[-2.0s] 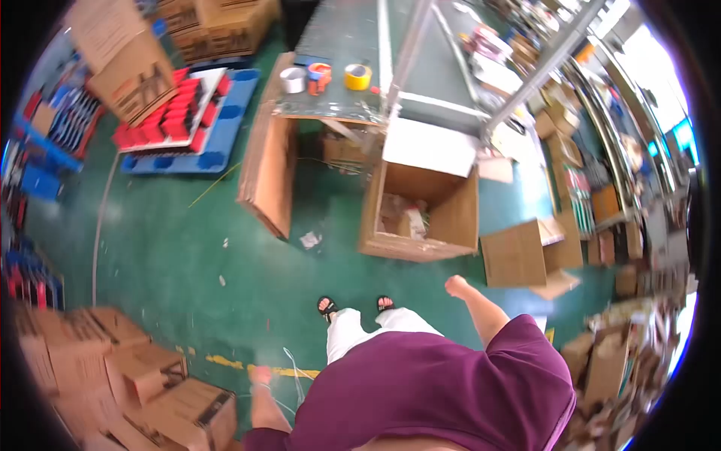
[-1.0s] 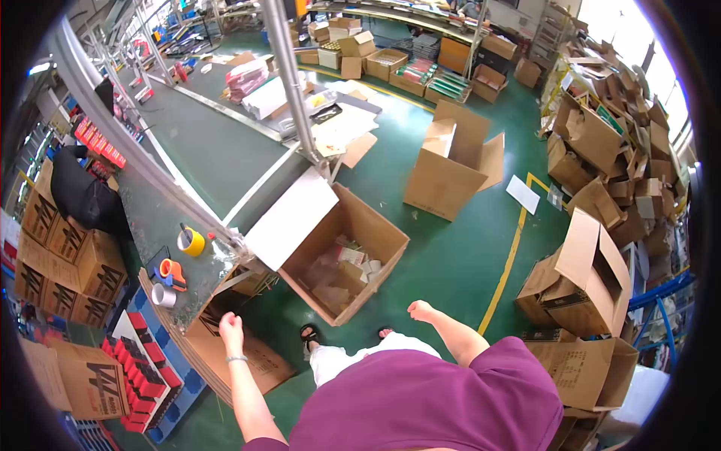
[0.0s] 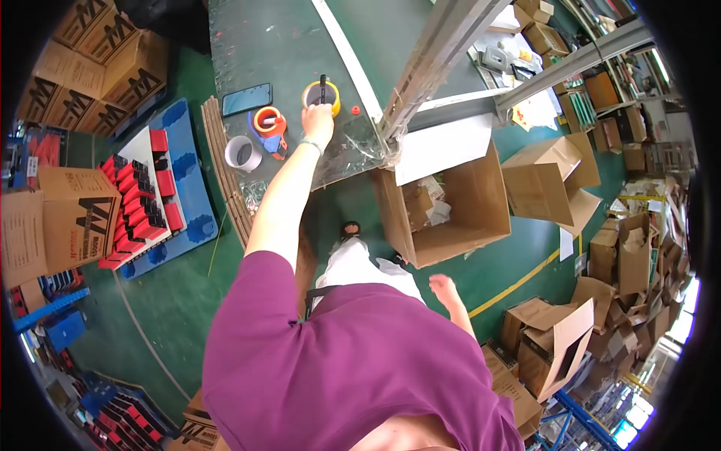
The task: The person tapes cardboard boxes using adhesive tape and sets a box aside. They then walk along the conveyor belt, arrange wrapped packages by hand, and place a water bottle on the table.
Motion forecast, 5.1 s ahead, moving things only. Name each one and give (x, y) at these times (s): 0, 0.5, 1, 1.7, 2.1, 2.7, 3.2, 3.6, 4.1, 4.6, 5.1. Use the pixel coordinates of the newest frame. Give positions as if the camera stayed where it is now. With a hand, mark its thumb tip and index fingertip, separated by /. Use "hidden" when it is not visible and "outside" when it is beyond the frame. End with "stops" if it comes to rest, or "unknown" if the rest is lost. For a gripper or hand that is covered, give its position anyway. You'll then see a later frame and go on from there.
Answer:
yellow tape roll: (322, 97) (323, 111) (343, 135) (500, 262) (548, 337) (576, 330) (612, 289) (621, 293) (625, 280) (626, 242) (614, 223)
left hand: (329, 114)/(329, 113) (330, 135)/(328, 131) (344, 171)/(346, 162) (489, 255)/(493, 252) (547, 333)/(550, 333) (580, 329)/(581, 328) (615, 281)/(614, 281) (626, 279)/(624, 281) (633, 264)/(632, 267) (633, 226)/(632, 226) (615, 207)/(613, 208)
right hand: (432, 282)/(430, 277) (342, 149)/(346, 130) (346, 157)/(368, 118) (473, 268)/(512, 253) (529, 337)/(556, 335) (565, 331)/(586, 334) (601, 289)/(620, 290) (607, 292)/(620, 292) (616, 282)/(625, 279) (618, 246)/(622, 238) (604, 225)/(603, 218)

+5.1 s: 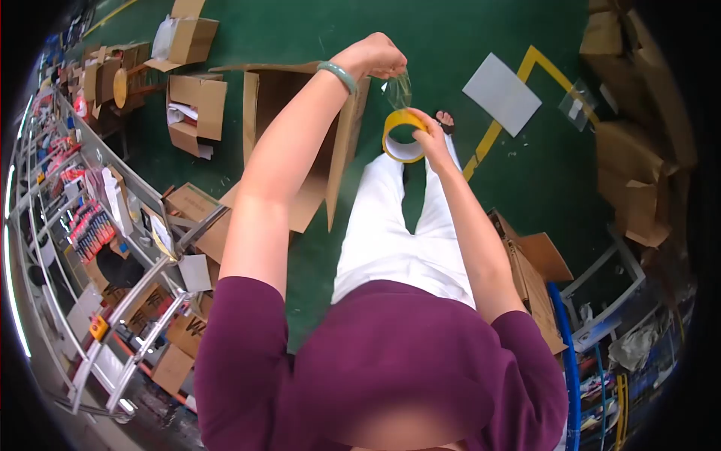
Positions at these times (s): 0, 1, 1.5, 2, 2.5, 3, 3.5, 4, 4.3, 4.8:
yellow tape roll: (406, 135) (345, 102) (344, 105) (346, 107) (350, 87) (350, 81) (355, 86) (365, 120) (361, 163) (370, 177)
large open cardboard box: (310, 147) (297, 104) (296, 102) (301, 81) (313, 99) (327, 109) (325, 117) (321, 123) stops
left hand: (396, 63)/(403, 63) (324, 48)/(324, 52) (313, 64)/(327, 61) (287, 83)/(278, 84) (325, 73)/(326, 77) (313, 40)/(311, 47) (328, 44)/(317, 55) (339, 42)/(324, 50) (342, 44)/(328, 53) (339, 43)/(327, 46)
right hand: (416, 134)/(409, 110) (352, 100)/(343, 81) (353, 103)/(341, 84) (354, 105)/(342, 86) (347, 94)/(366, 76) (358, 83)/(360, 67) (360, 93)/(375, 76) (367, 129)/(385, 117) (373, 166)/(366, 141) (379, 179)/(382, 154)

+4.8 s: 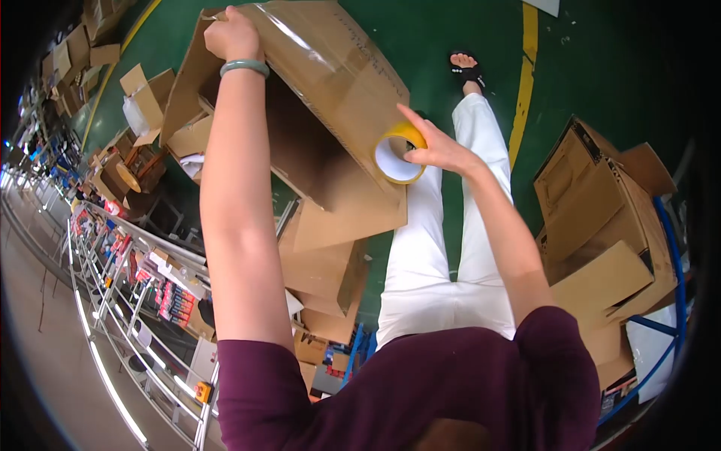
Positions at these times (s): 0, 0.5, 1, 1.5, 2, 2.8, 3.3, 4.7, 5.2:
yellow tape roll: (401, 153) (409, 178) (443, 180) (404, 215) (401, 222) (474, 145) (476, 148) hidden (461, 228)
large open cardboard box: (299, 113) (300, 112) (307, 126) (300, 119) (327, 164) (352, 146) (369, 109) hidden (400, 102)
left hand: (235, 7)/(230, 22) (209, 9)/(204, 12) (222, 9)/(210, 15) outside/(193, 10) (364, 236)/(363, 203) (468, 157)/(467, 145) (525, 70)/(507, 67) unknown
right hand: (415, 152)/(402, 110) (428, 186)/(425, 146) (454, 194)/(453, 165) (416, 210)/(388, 190) (414, 221)/(388, 197) (484, 153)/(500, 121) (484, 156)/(502, 122) unknown

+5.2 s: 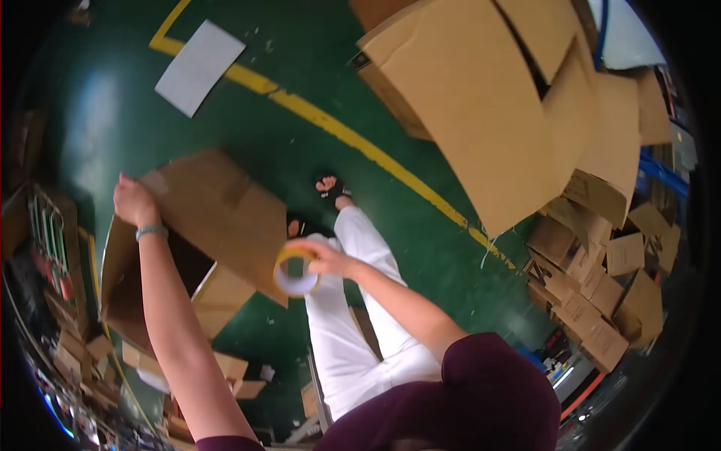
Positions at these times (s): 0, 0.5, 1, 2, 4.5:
yellow tape roll: (297, 269) (285, 276) (296, 280) (289, 282) (303, 219)
large open cardboard box: (194, 248) (190, 243) (180, 280) (196, 284) (232, 263)
left hand: (121, 171)/(127, 182) (133, 171)/(131, 170) (243, 258)/(229, 248) (179, 221)/(189, 211) (203, 118)/(200, 135)
right hand: (311, 266)/(288, 241) (277, 271)/(263, 273) (290, 280)/(275, 259) (301, 280)/(279, 255) (321, 222)/(321, 182)

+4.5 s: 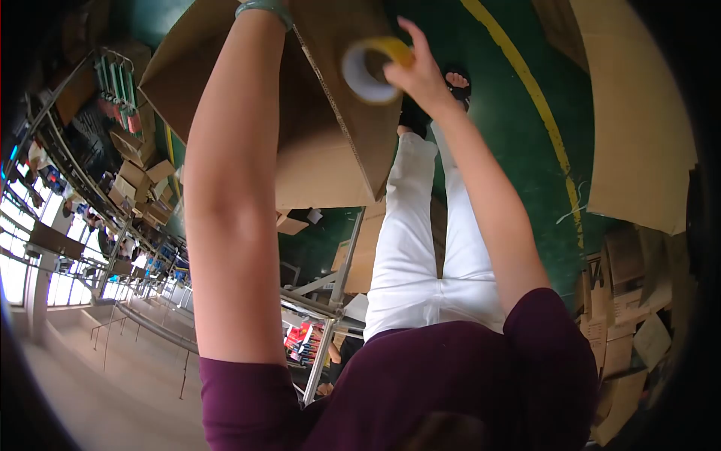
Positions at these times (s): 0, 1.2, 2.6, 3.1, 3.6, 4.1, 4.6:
yellow tape roll: (375, 70) outside (438, 154) (429, 176) (421, 193) (426, 191) (501, 73)
large open cardboard box: (287, 101) (294, 84) (308, 100) (316, 112) (327, 128) (315, 135) (313, 104)
right hand: (397, 80)/(410, 34) outside (454, 164)/(457, 126) unknown

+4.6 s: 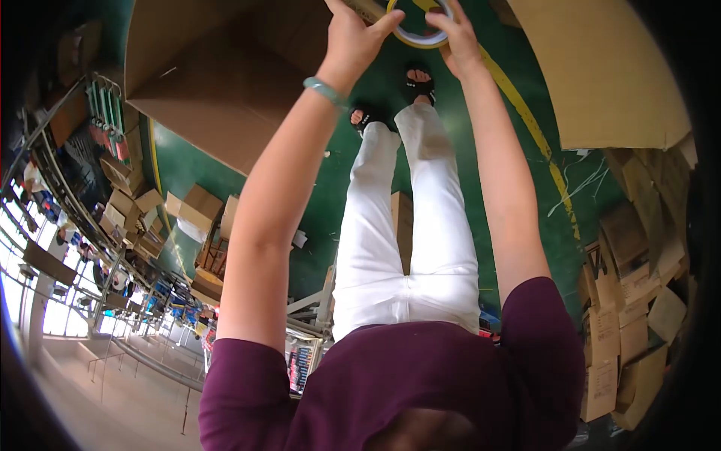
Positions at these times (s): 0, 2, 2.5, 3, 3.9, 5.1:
yellow tape roll: (420, 20) hidden hidden hidden (310, 151) (282, 261)
large open cardboard box: (237, 68) hidden hidden hidden (182, 134) (243, 237)

